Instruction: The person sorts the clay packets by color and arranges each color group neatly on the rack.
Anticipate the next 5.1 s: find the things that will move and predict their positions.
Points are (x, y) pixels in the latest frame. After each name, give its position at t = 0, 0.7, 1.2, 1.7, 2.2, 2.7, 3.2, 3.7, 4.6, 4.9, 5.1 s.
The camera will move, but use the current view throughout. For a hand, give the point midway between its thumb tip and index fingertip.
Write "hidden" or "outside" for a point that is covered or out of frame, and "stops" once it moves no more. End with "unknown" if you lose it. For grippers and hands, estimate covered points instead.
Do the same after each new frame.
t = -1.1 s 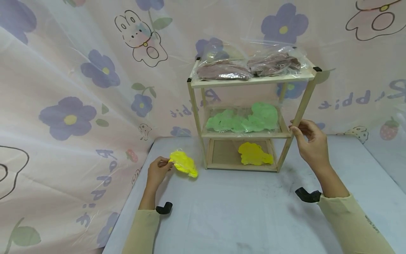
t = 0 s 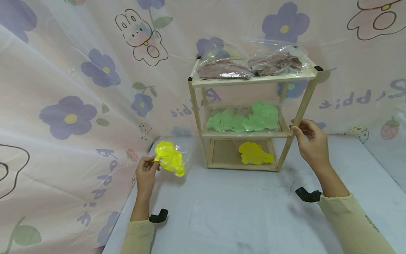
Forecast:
yellow clay packet: (170, 157) (176, 167) (175, 175) (180, 189) (198, 190) (210, 179) (217, 175) (220, 169) (230, 154) (231, 151) (231, 151)
left hand: (158, 159) (162, 171) (162, 180) (168, 189) (186, 185) (199, 177) (206, 171) (211, 167) (221, 155) (223, 151) (223, 151)

